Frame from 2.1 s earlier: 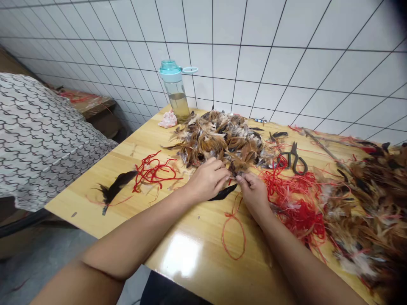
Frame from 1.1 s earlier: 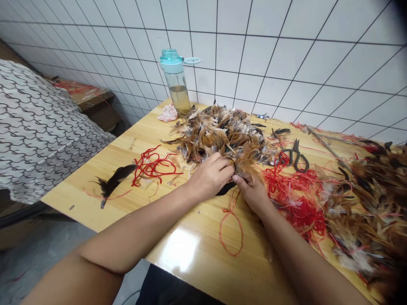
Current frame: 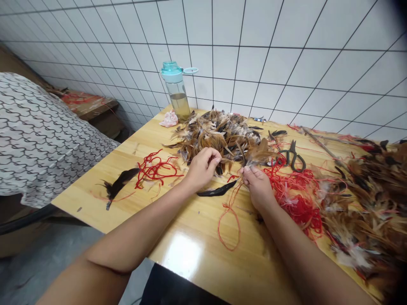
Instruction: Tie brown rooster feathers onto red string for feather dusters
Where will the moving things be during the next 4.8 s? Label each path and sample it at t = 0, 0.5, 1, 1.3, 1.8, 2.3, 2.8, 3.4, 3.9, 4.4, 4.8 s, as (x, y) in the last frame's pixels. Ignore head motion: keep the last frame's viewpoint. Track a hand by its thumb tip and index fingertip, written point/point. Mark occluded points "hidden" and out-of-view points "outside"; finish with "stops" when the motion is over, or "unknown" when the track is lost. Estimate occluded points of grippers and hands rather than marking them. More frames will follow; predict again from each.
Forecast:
bunch of brown feathers: (256, 154) (245, 157) (243, 161) (257, 156) (273, 154) (265, 153) (243, 161) (252, 156) stops
small dark feather: hidden hidden hidden hidden hidden hidden hidden (222, 167) (223, 172) (218, 180) (229, 156)
left hand: (219, 158)/(220, 161) (232, 166)/(226, 167) (236, 173)/(231, 172) (225, 163)/(227, 160) (238, 160)/(237, 158) (231, 165)/(231, 168) (231, 169)/(226, 172) (223, 159)/(224, 163) (229, 163)/(229, 167) (212, 175)/(221, 179) (231, 163)/(225, 166)
right hand: (244, 165)/(240, 172) (235, 170)/(233, 178) (231, 174)/(234, 180) (243, 165)/(241, 170) (258, 160)/(254, 166) (251, 162)/(245, 168) (238, 172)/(240, 181) (241, 168)/(238, 173) (239, 170)/(236, 174) (240, 170)/(238, 177) (240, 170)/(239, 177)

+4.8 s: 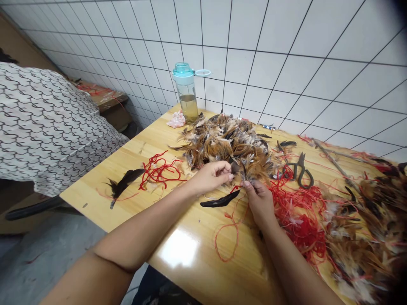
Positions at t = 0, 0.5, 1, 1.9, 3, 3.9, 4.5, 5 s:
bunch of brown feathers: (255, 169) (251, 175) (284, 172) (279, 168) (265, 172) (260, 171) (257, 173) (254, 172)
small dark feather: (235, 168) (237, 176) hidden hidden hidden hidden hidden hidden
left hand: (235, 176)/(230, 178) (241, 184)/(232, 185) (240, 163)/(241, 166) (237, 173)/(237, 176) (251, 170)/(253, 168) (244, 181)/(240, 182) (247, 184)/(240, 181) (252, 185)/(240, 184)
right hand: (244, 182)/(242, 189) (239, 185)/(240, 190) (265, 175)/(259, 177) (263, 174)/(254, 177) (249, 180)/(246, 181) (246, 180)/(245, 177) (245, 181)/(245, 180) (243, 182)/(242, 187)

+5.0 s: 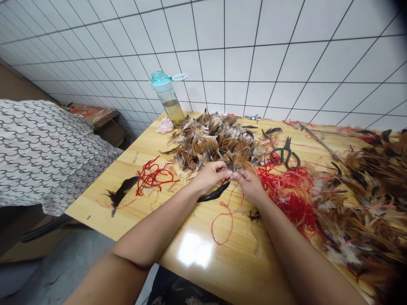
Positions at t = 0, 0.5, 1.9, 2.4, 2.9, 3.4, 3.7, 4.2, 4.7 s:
bunch of brown feathers: (239, 162) (239, 165) (232, 159) (235, 160) (224, 156) (220, 156) (221, 156) (222, 156) (230, 158)
left hand: (236, 173)/(227, 175) (235, 176)/(232, 177) (233, 168)/(227, 170) (237, 175)/(232, 173) (231, 165)/(226, 170) (231, 165)/(228, 168) (231, 165)/(228, 169) (231, 167)/(226, 169) (236, 175)/(233, 171)

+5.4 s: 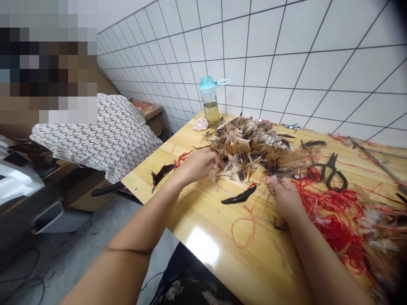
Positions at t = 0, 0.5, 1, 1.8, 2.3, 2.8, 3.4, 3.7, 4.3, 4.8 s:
bunch of brown feathers: (280, 163) (280, 163) (281, 164) (268, 167) (276, 163) (276, 163) (276, 164) (278, 165) (277, 164) (252, 170)
short red yarn piece: hidden (195, 165) (244, 173) (221, 179) (248, 170) (251, 183) (237, 174) (245, 180) (262, 179) (265, 186)
left hand: (214, 165)/(217, 167) (200, 168)/(200, 171) (244, 166)/(245, 168) (258, 180)/(255, 183) (240, 163)/(240, 166) (249, 175)/(249, 178) (211, 154)/(209, 156) (198, 155)/(197, 157) (257, 182)/(259, 182) (262, 192)/(260, 194)

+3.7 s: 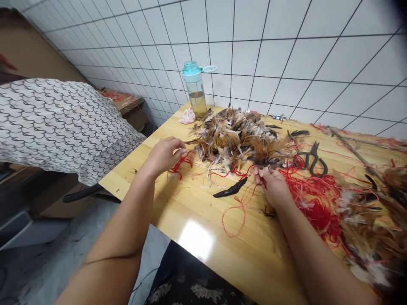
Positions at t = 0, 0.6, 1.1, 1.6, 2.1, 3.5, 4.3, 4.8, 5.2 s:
bunch of brown feathers: (268, 155) (267, 154) (243, 162) (243, 163) (260, 154) (251, 158) (237, 165) (253, 156) (252, 154)
short red yarn piece: (237, 172) (252, 170) (256, 177) (242, 178) (253, 175) (257, 175) (228, 179) (253, 177) (248, 176)
left hand: (186, 149)/(185, 151) (248, 174)/(250, 173) (253, 183)/(251, 185) (248, 169)/(245, 172) (250, 176)/(248, 181) (254, 181)/(252, 185) (239, 167)/(238, 169) (250, 179)/(249, 183) (252, 170)/(248, 172)
right hand: (261, 165)/(262, 176) (263, 165)/(262, 176) (259, 174)/(254, 178) (247, 182)/(239, 181) (258, 168)/(256, 178) (255, 172)/(252, 181) (243, 175)/(246, 185) (251, 170)/(257, 178) (252, 171)/(254, 181)

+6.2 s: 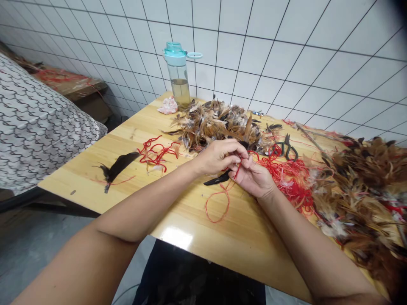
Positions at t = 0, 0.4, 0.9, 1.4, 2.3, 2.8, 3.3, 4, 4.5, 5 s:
bunch of brown feathers: (243, 142) (242, 142) (242, 142) (244, 140) (239, 141) (239, 141) (238, 144) (236, 146) (236, 148) (240, 150)
thin red string loop: (218, 200) (218, 200) (217, 200) (219, 199) (218, 199) (218, 199) (223, 191) (221, 199) stops
short red yarn piece: (241, 164) (241, 164) (242, 163) (243, 152) (239, 161) (238, 162) (230, 161) (231, 163) (230, 161) (233, 164)
left hand: (242, 159)/(245, 159) (241, 157)/(242, 158) (237, 159)/(245, 160) (243, 156)/(241, 155) (241, 160)/(242, 158) (235, 157)/(245, 158) (233, 152)/(237, 154) (233, 157)/(238, 161) (239, 160)/(237, 160) (232, 162)/(230, 163)
right hand: (241, 158)/(244, 166) (243, 152)/(244, 166) (245, 152)/(245, 166) (243, 157)/(243, 166) (240, 152)/(239, 158) (236, 154)/(237, 160) (242, 153)/(245, 157) (236, 161)/(236, 160) (238, 163)/(238, 163) (244, 158)/(246, 158)

